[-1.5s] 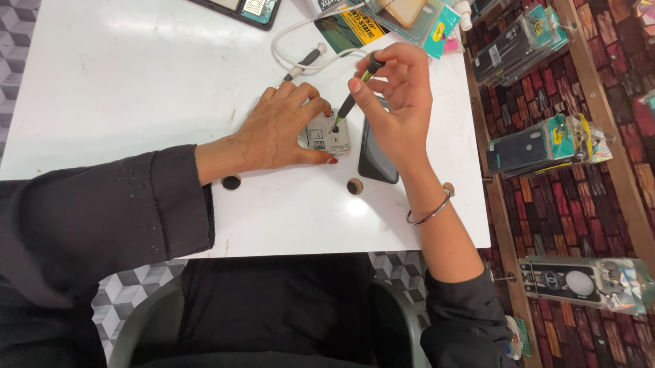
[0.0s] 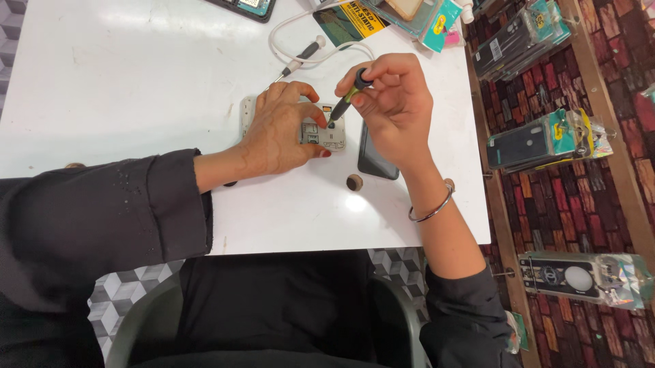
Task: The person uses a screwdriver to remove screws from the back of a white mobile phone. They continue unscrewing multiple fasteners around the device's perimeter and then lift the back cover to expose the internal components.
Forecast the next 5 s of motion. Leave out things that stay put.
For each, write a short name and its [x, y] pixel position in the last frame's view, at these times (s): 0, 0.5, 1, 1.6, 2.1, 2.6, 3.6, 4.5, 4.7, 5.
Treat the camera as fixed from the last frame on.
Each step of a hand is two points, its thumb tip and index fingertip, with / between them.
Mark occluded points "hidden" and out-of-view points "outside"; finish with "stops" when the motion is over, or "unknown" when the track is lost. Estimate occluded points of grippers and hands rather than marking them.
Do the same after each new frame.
right hand: [354, 97]/[370, 77] [344, 93]/[369, 68] [338, 95]/[369, 73] [352, 90]/[372, 69] [352, 85]/[374, 63] [349, 86]/[378, 67] [338, 95]/[361, 71] [346, 96]/[362, 70] [331, 99]/[363, 71] [346, 94]/[376, 71]

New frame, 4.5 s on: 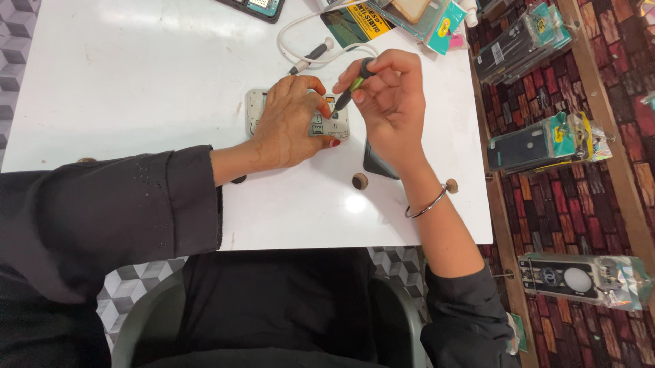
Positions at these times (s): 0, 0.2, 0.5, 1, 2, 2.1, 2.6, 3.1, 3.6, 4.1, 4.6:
black and green precision screwdriver: [352, 88] [353, 88] [360, 93] [361, 92] [373, 103] [376, 104] [379, 112] [378, 113] [398, 105] [414, 71] [386, 84]
left hand: [333, 145]/[324, 122] [334, 146]/[323, 123] [333, 145]/[322, 122] [332, 146]/[321, 125] [332, 147]/[323, 99] [333, 147]/[323, 98] [330, 142]/[319, 94] [333, 142]/[320, 94] [333, 146]/[319, 100] [334, 145]/[320, 99] [332, 148]/[322, 92]
right hand: [355, 94]/[373, 69] [340, 97]/[374, 70] [355, 92]/[386, 69] [364, 84]/[390, 67] [334, 119]/[328, 104] [336, 125]/[333, 115] [337, 132]/[330, 112] [338, 133]/[334, 105] [403, 117]/[399, 95] [423, 102]/[409, 62] [389, 58]/[414, 58]

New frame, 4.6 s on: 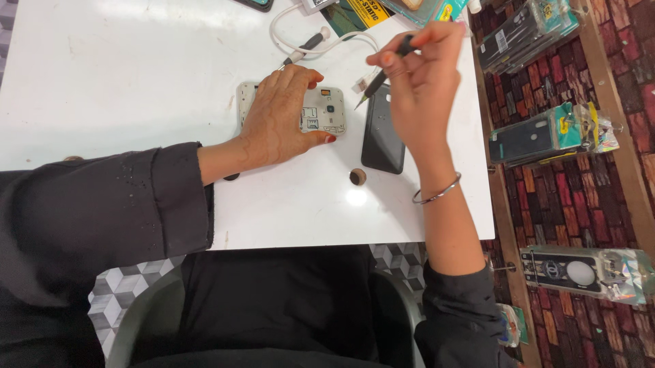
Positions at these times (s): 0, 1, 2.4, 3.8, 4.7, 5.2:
black and green precision screwdriver: [384, 74] [360, 80] [355, 89] [368, 94] [365, 88] [365, 87]
right hand: [387, 45]/[414, 46] [355, 94]/[377, 40] [357, 95]/[374, 62] [367, 85]/[388, 70] [377, 77]/[391, 58] [369, 73]/[391, 51]

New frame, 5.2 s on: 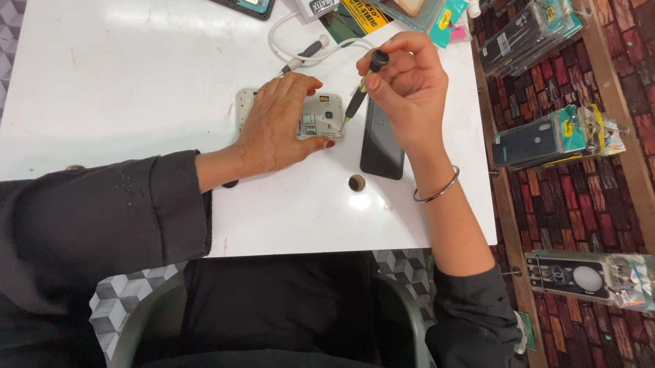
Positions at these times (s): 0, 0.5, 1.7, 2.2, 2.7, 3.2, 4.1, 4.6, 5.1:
black and green precision screwdriver: [361, 93] [363, 91] [360, 90] [360, 92] [359, 89] [359, 88] [362, 87] [355, 96] [345, 101]
left hand: [328, 146]/[318, 88] [329, 147]/[318, 88] [328, 147]/[316, 88] [329, 145]/[327, 110] [329, 145]/[327, 130] [327, 146]/[330, 133] [328, 147]/[330, 134] [315, 142]/[333, 132] [330, 148]/[327, 131]
right hand: [365, 79]/[386, 57] [373, 77]/[389, 59] [371, 72]/[383, 53] [366, 84]/[383, 58] [364, 81]/[380, 51] [365, 75]/[379, 47] [367, 78]/[384, 50] [364, 89]/[375, 71] [348, 95]/[360, 80]

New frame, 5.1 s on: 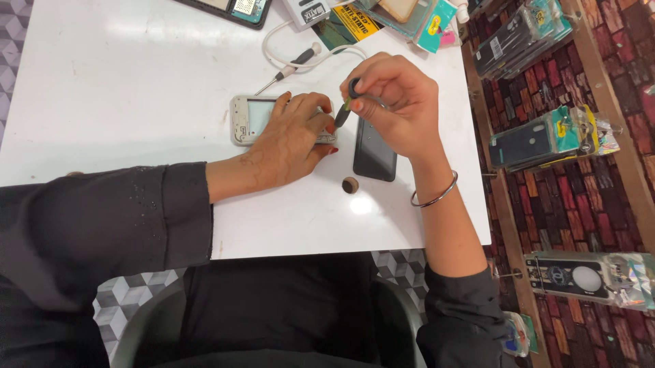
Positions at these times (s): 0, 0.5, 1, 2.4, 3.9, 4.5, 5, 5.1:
black and green precision screwdriver: [347, 107] [343, 101] [343, 103] [347, 106] [340, 100] [343, 97] [344, 95] [347, 93]
left hand: [332, 153]/[329, 136] [318, 143]/[319, 131] [321, 143]/[325, 136] [322, 144]/[324, 126] stops
right hand: [350, 102]/[361, 87] [340, 94]/[362, 74] [344, 105]/[353, 80] [348, 94]/[365, 77] [336, 111]/[359, 76] [337, 103]/[364, 71] [339, 102]/[364, 71] [339, 89]/[370, 60]

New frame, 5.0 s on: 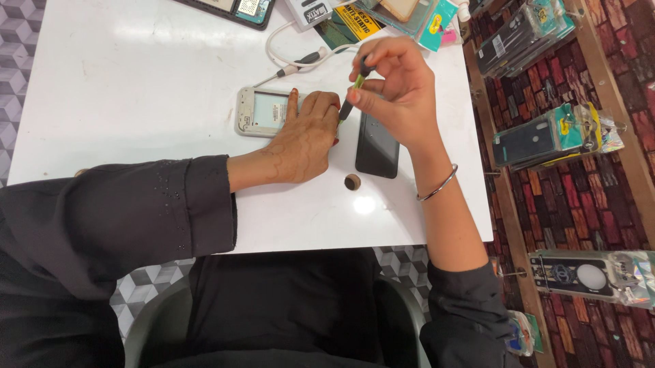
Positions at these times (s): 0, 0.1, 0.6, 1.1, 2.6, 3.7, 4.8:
black and green precision screwdriver: [354, 92] [358, 90] [370, 91] [369, 94] [378, 116] [377, 115] [367, 101]
left hand: [328, 141]/[333, 121] [329, 141]/[333, 120] [329, 140]/[331, 123] [329, 139]/[330, 126] [334, 141]/[331, 106] [334, 143]/[332, 123] [336, 144]/[333, 124]
right hand: [349, 98]/[374, 68] [350, 86]/[380, 58] [374, 76]/[398, 50] [371, 85]/[367, 66] [422, 75]/[408, 112] [419, 77]/[407, 112] [389, 81]/[384, 87]

